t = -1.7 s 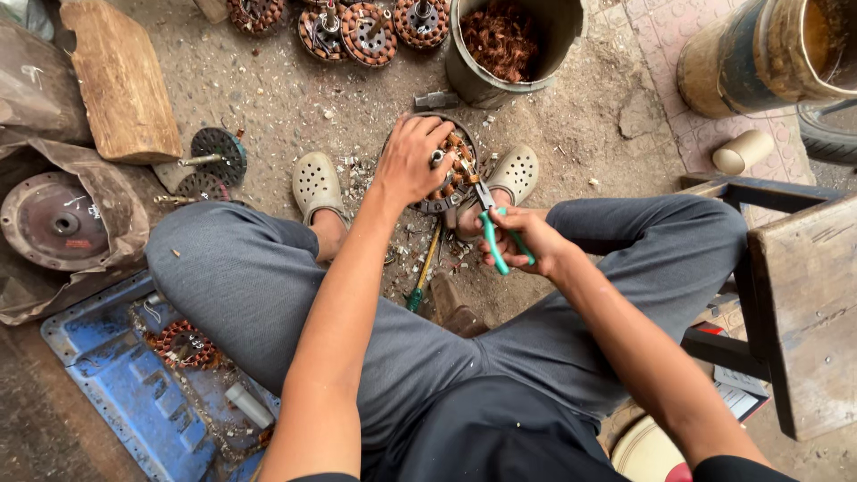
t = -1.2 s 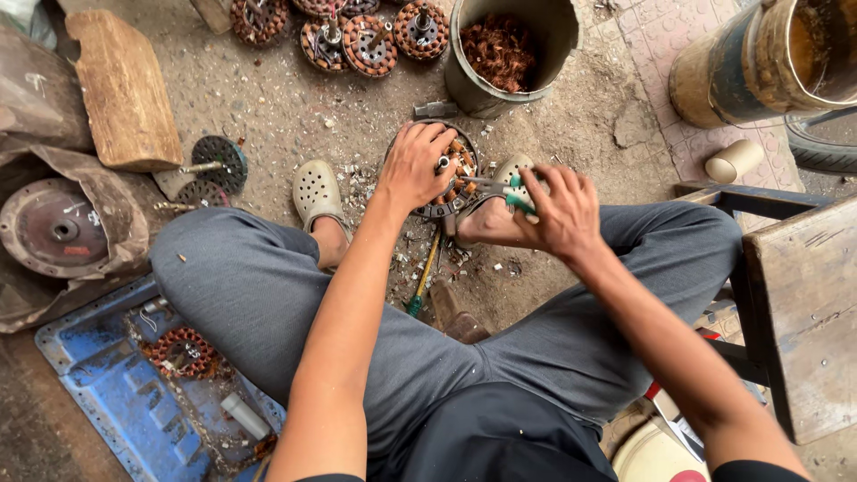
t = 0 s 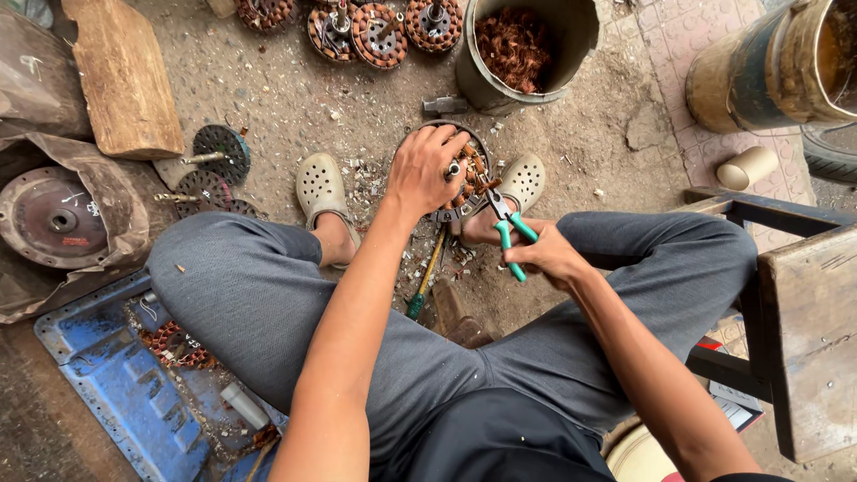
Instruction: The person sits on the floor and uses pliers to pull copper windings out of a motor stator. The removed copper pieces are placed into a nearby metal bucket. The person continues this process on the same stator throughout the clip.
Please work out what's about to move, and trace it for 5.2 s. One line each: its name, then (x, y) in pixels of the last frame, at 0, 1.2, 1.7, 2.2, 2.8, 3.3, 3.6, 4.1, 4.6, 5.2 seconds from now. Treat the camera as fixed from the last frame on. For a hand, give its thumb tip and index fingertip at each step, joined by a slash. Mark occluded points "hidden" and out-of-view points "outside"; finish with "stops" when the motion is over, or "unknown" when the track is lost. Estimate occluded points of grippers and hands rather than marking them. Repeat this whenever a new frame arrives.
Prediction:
teal-handled pliers: (508, 222) (529, 197) (591, 66) (545, 195) (511, 227) (511, 242) (488, 274) (516, 271) (522, 247) (509, 223)
small copper winding piece: (487, 185) (510, 160) (593, 23) hidden hidden hidden hidden hidden hidden hidden
left hand: (462, 162)/(462, 134) (464, 159)/(463, 133) (465, 159)/(466, 132) (466, 159)/(466, 132) (469, 158)/(467, 132) (469, 159)/(468, 132) (468, 159)/(468, 131) (477, 163)/(475, 138) (461, 167)/(454, 116) (467, 161)/(453, 124)
right hand: (504, 252)/(502, 238) (538, 223)/(526, 202) (587, 129)/(592, 75) (552, 221)/(548, 177) (541, 268)/(513, 219) (525, 259)/(508, 221) (509, 295)/(490, 257) (521, 289)/(508, 275) (523, 270)/(515, 251) (519, 245)/(506, 219)

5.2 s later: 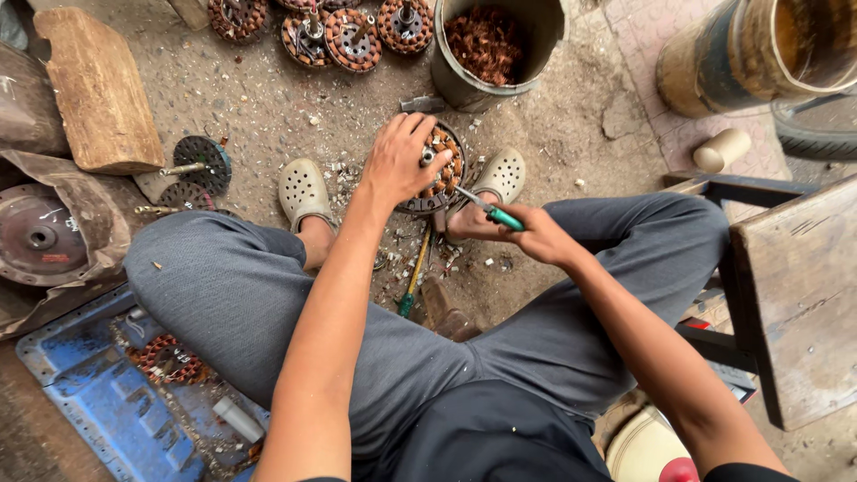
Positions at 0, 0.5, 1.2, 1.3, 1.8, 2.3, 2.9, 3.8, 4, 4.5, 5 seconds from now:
teal-handled pliers: (490, 210) (487, 202) (491, 197) (492, 201) (483, 207) (482, 216) (493, 193) (485, 221) (498, 205) (532, 113) (505, 212)
small copper winding piece: hidden hidden hidden hidden hidden hidden hidden (460, 178) (475, 158) (525, 23) hidden
left hand: (445, 153)/(429, 118) (441, 149)/(427, 117) (440, 148)/(427, 116) (440, 147)/(427, 116) (439, 145)/(429, 118) (439, 142)/(432, 117) (439, 145)/(433, 119) (433, 139)/(428, 120) (433, 138)/(428, 120) (434, 137)/(427, 120) (430, 130)/(429, 117)
right hand: (501, 231)/(487, 207) (502, 220)/(489, 208) (499, 213)/(499, 217) (494, 215)/(496, 227) (486, 228)/(482, 211) (491, 216)/(478, 234) (497, 226)/(505, 175) (489, 236)/(475, 242) (501, 221)/(493, 221) (535, 134)/(540, 117) (475, 224)/(483, 219)

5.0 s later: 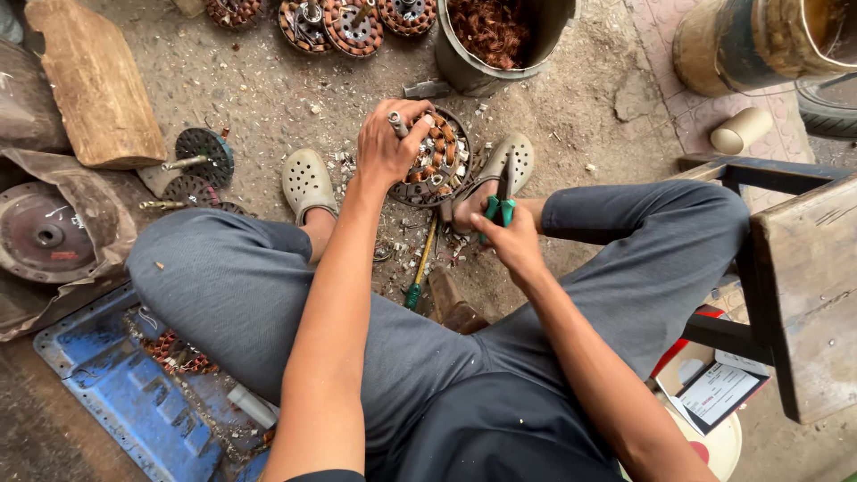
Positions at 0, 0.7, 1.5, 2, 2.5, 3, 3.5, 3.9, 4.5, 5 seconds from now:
teal-handled pliers: (502, 204) (487, 199) (505, 181) (485, 207) (480, 231) (475, 217) (483, 207) (479, 205) (457, 255) (458, 227)
left hand: (424, 121)/(423, 107) (425, 123)/(424, 109) (434, 128)/(425, 105) (437, 132)/(427, 106) stops
right hand: (472, 217)/(480, 211) (461, 201)/(469, 195) (496, 216)/(511, 162) (477, 243)/(493, 182) (482, 268)/(464, 237) (492, 246)/(475, 198) (507, 239)/(468, 204) (494, 235)/(466, 202) (462, 276)/(450, 249) (475, 234)/(455, 232)

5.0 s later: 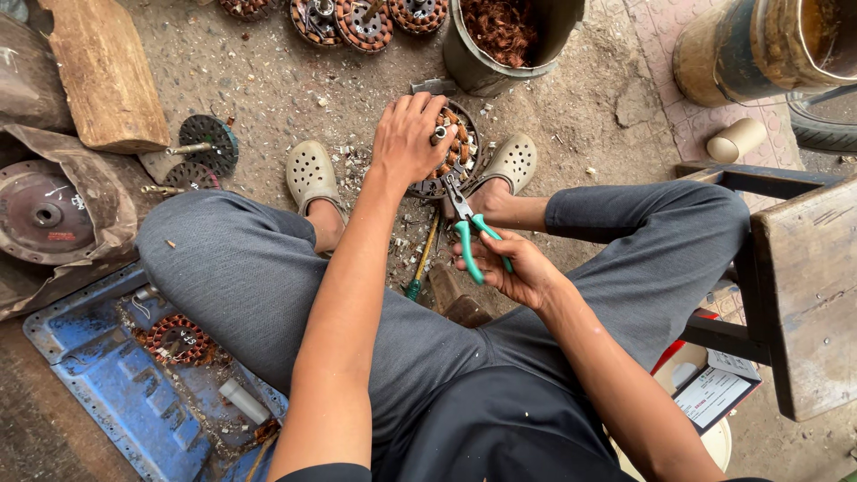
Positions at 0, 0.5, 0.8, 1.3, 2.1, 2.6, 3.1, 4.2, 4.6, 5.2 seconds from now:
teal-handled pliers: (467, 222) (503, 214) (513, 263) (495, 244) (489, 211) (483, 211) (479, 200) (499, 180) (468, 210) (485, 186)
left hand: (452, 128)/(437, 98) (449, 131)/(439, 98) (449, 129)/(442, 98) (455, 131)/(429, 80) (453, 135)/(427, 88) (457, 132)/(429, 86) (457, 131)/(431, 88) (455, 128)/(429, 89) (447, 122)/(438, 99) (443, 121)/(434, 90)
right hand: (484, 230)/(463, 227) (511, 237)/(492, 230) (524, 278)/(517, 266) (503, 266)/(497, 252) (493, 230)/(492, 218) (487, 226)/(482, 222) (470, 214)/(474, 205) (503, 194)/(510, 177) (490, 206)/(459, 225) (506, 220)/(506, 176)

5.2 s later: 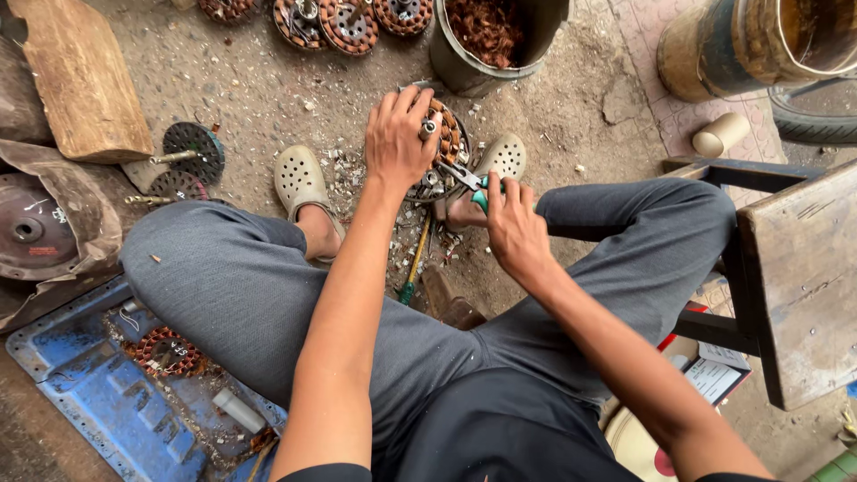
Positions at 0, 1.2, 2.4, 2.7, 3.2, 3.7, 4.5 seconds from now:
teal-handled pliers: (478, 186) (481, 188) (488, 180) (477, 193) (465, 218) (486, 186) (481, 199)
right hand: (500, 219)/(498, 176) (504, 221)/(498, 182) (496, 200)/(512, 193) (483, 226)/(492, 220) (466, 236)/(464, 242) (483, 193)/(489, 193) (481, 219)/(489, 198)

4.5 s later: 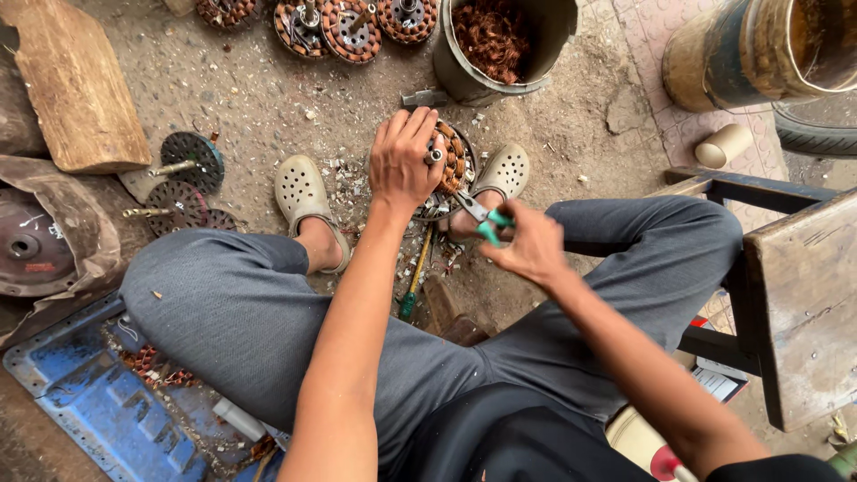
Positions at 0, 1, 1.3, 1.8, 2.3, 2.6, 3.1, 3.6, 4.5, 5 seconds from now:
teal-handled pliers: (486, 220) (488, 262) (526, 265) (521, 266) (512, 300) (521, 296) (526, 284) (477, 263) (467, 234) (473, 229)
motor stator with copper windings: (430, 159) (433, 162) (444, 166) (472, 176) (472, 176) (472, 176) (472, 176) (436, 171) (432, 165) (430, 161)
small copper winding piece: hidden (475, 201) (508, 205) (507, 207) (452, 133) hidden hidden hidden hidden hidden
left hand: (435, 136)/(429, 112) (439, 137)/(433, 113) (454, 164)/(431, 99) (507, 202)/(514, 195) (468, 126)/(478, 138) (522, 149)/(499, 143) (478, 85)/(467, 62) (434, 168)/(432, 148) (442, 150)/(434, 140) (444, 149)/(432, 136)
right hand: (486, 240)/(495, 218) (499, 266)/(478, 280) (521, 287)/(510, 277) (528, 288)/(520, 254) (524, 347)/(498, 301) (526, 347)/(507, 300) (531, 335)/(509, 287) (490, 306)/(465, 269) (477, 246)/(456, 239) (482, 239)/(469, 244)

